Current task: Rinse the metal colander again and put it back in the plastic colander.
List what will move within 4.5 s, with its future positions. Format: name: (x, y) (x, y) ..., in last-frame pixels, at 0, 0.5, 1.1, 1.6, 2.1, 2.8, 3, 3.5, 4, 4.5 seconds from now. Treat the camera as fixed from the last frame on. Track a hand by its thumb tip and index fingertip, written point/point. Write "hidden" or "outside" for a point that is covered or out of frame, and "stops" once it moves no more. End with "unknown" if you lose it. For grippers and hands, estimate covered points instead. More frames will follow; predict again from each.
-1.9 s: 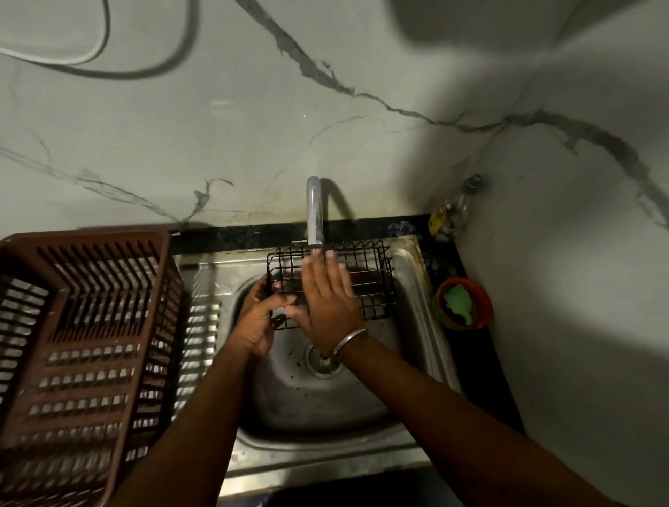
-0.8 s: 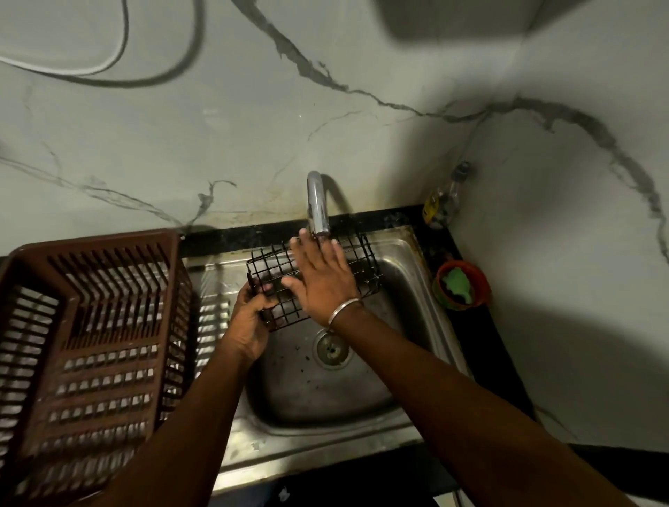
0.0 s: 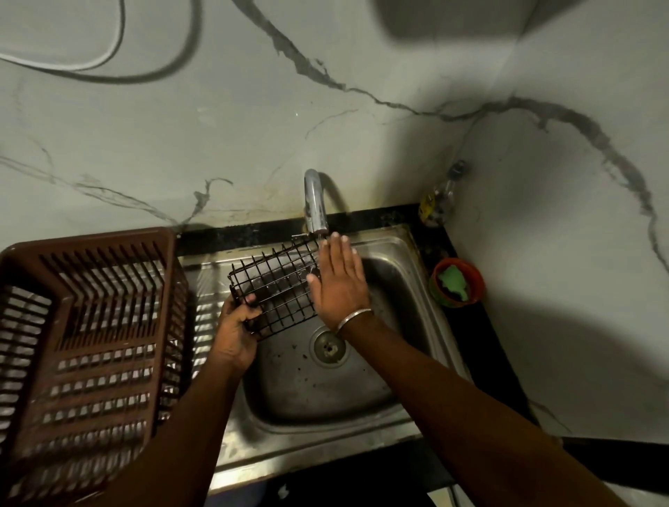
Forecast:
black wire basket (metal colander): (295, 284) (299, 281) (300, 277) (305, 282) (314, 281) (325, 310) (320, 306) (315, 297) (317, 298) (312, 292)
left hand: (259, 314)/(253, 296) (263, 308)/(257, 288) (260, 303)/(255, 284) (275, 317)/(268, 296) (300, 318)/(270, 296) (320, 295)/(308, 292) (317, 288)/(304, 289) (308, 291)/(294, 290) (312, 294)/(306, 289) (309, 292)/(302, 289)
right hand: (307, 279)/(320, 244) (309, 300)/(319, 262) (324, 308)/(338, 273) (329, 271)/(359, 252) (330, 264)/(363, 229) (305, 281)/(317, 243) (301, 282)/(309, 243) (308, 275)/(321, 238) (301, 297)/(305, 252) (312, 299)/(323, 253)

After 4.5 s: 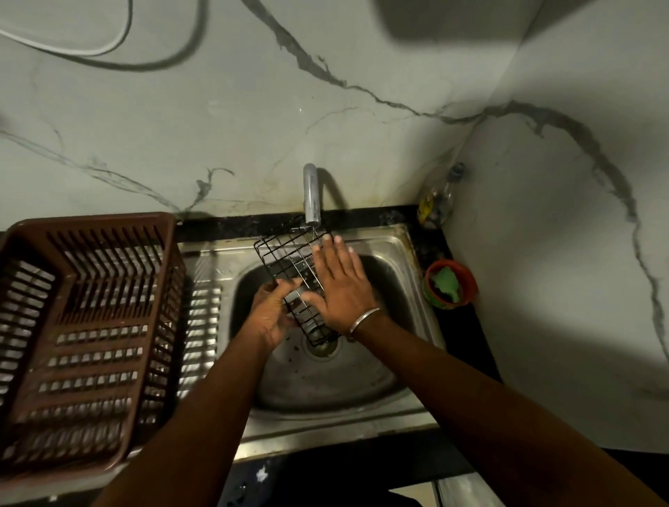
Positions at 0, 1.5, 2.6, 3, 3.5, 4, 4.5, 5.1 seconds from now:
black wire basket (metal colander): (304, 283) (320, 270) (331, 274) (325, 273) (305, 273) (301, 271) (296, 279) (294, 278)
left hand: (301, 283)/(295, 280) (267, 252)/(277, 264) (299, 275)/(296, 273) (288, 277)/(287, 273) (271, 285)/(268, 279) (265, 285)/(263, 280) (259, 293)/(259, 291) (257, 293)/(259, 293)
right hand: (302, 290)/(316, 246) (318, 311)/(332, 242) (285, 283)/(295, 241) (288, 278)/(299, 234) (306, 255)/(312, 219) (311, 254)/(326, 217) (303, 282)/(309, 245) (307, 310)/(316, 273)

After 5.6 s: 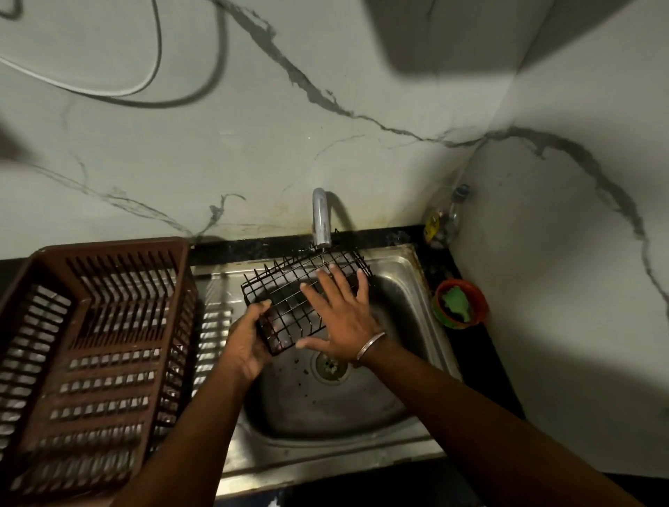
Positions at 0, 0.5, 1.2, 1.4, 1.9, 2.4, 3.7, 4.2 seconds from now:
black wire basket (metal colander): (307, 297) (328, 303) (342, 303) (339, 300) (347, 311) (361, 294) (335, 291) (329, 299)
left hand: (272, 305)/(276, 309) (281, 274)/(296, 289) (327, 300)/(318, 253) (332, 288)/(317, 259) (319, 254)/(319, 266) (307, 241)/(330, 271) (258, 260)/(293, 279) (255, 299)/(288, 307)
right hand: (299, 339)/(310, 283) (323, 330)/(324, 275) (339, 290)/(338, 285) (331, 261)/(328, 266) (317, 251)/(317, 265) (322, 273)/(315, 275) (336, 267)/(329, 269) (346, 258)/(339, 253)

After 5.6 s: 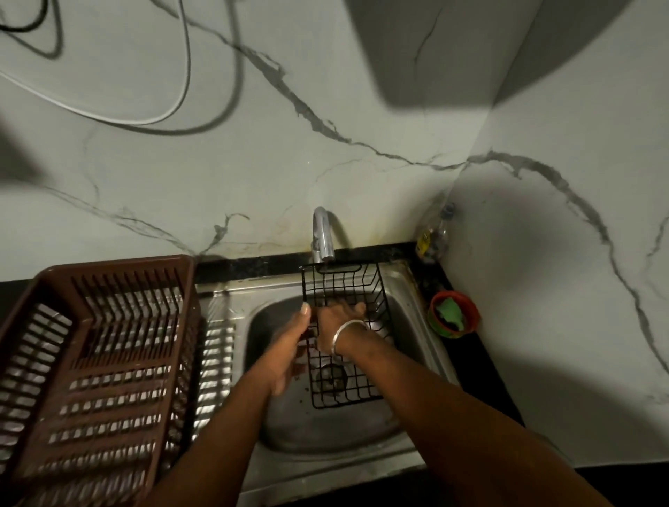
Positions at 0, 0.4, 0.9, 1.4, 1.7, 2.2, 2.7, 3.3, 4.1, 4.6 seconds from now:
black wire basket (metal colander): (348, 335) (351, 341) (347, 326) (342, 320) (336, 319) (323, 298) (322, 298) (318, 294) (333, 303) (332, 315)
left hand: (308, 303)/(316, 310) (318, 308)/(327, 311) (311, 301)/(318, 309) (306, 301)/(313, 305) (305, 302)/(313, 309) (311, 312)/(308, 312) (322, 323)/(314, 317) (315, 317)/(309, 313) (272, 316)/(285, 321) (271, 311)/(297, 318)
right hand: (316, 342)/(314, 316) (332, 308)/(322, 294) (323, 294)/(320, 288) (315, 300)/(310, 293) (339, 298)/(329, 299) (340, 305)/(330, 306) (330, 288)/(321, 287) (326, 292)/(320, 295) (314, 314)/(355, 288) (347, 285)/(349, 286)

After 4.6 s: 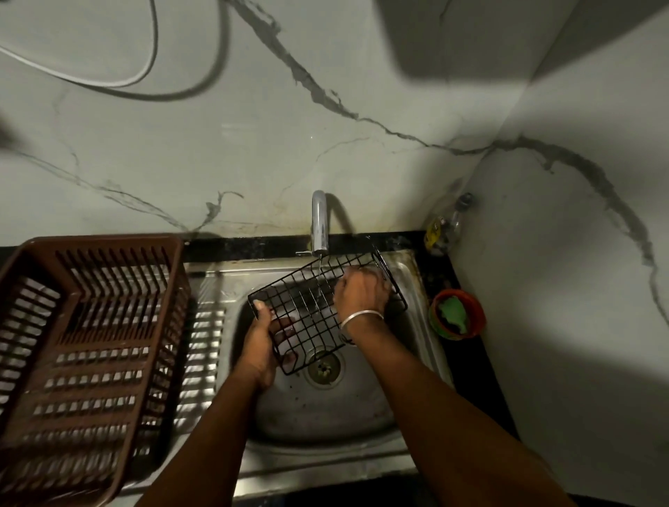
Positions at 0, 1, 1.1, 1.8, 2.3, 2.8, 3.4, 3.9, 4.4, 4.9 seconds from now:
black wire basket (metal colander): (325, 309) (310, 314) (313, 317) (312, 314) (310, 317) (306, 318) (319, 325) (336, 330) (327, 331) (329, 336)
left hand: (260, 302)/(287, 309) (244, 309)/(269, 315) (247, 308)/(271, 314) (254, 289)/(270, 298) (270, 274)/(268, 291) (282, 270)/(265, 284) (313, 282)/(288, 275) (341, 341)/(324, 275) (297, 391)/(280, 286) (280, 329)/(250, 299)
right hand: (343, 279)/(346, 279) (327, 285)/(317, 286) (343, 295)/(334, 296) (330, 272)/(328, 273) (338, 243)/(328, 244) (328, 249)/(317, 247) (341, 281)/(340, 283) (373, 281)/(369, 318) (367, 321)/(366, 330) (379, 326)/(389, 320)

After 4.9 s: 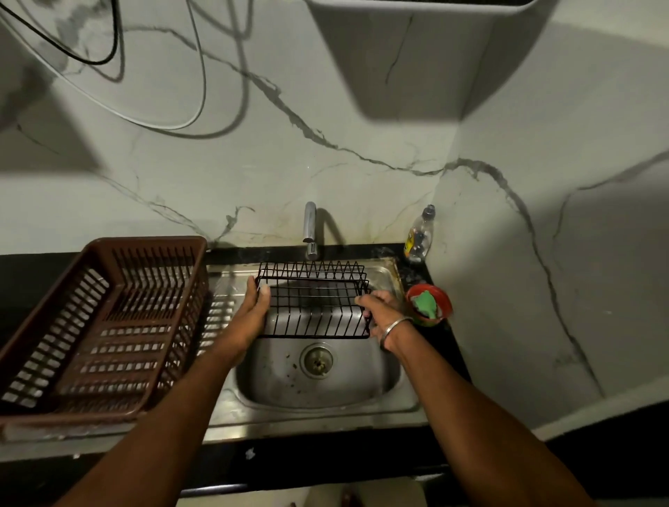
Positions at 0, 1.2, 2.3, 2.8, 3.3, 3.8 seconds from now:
black wire basket (metal colander): (313, 302) (310, 310) (313, 298) (181, 274) (91, 295) (123, 325)
left hand: (273, 285)/(254, 272) (265, 300)/(260, 285) (255, 286)/(250, 276) (107, 292)/(107, 285) (21, 322)/(29, 334) (114, 358)/(83, 361)
right hand: (353, 298)/(363, 298) (354, 290)/(362, 301) (358, 272)/(364, 283) (223, 233)/(235, 234) (121, 240)/(132, 242) (133, 271)/(140, 271)

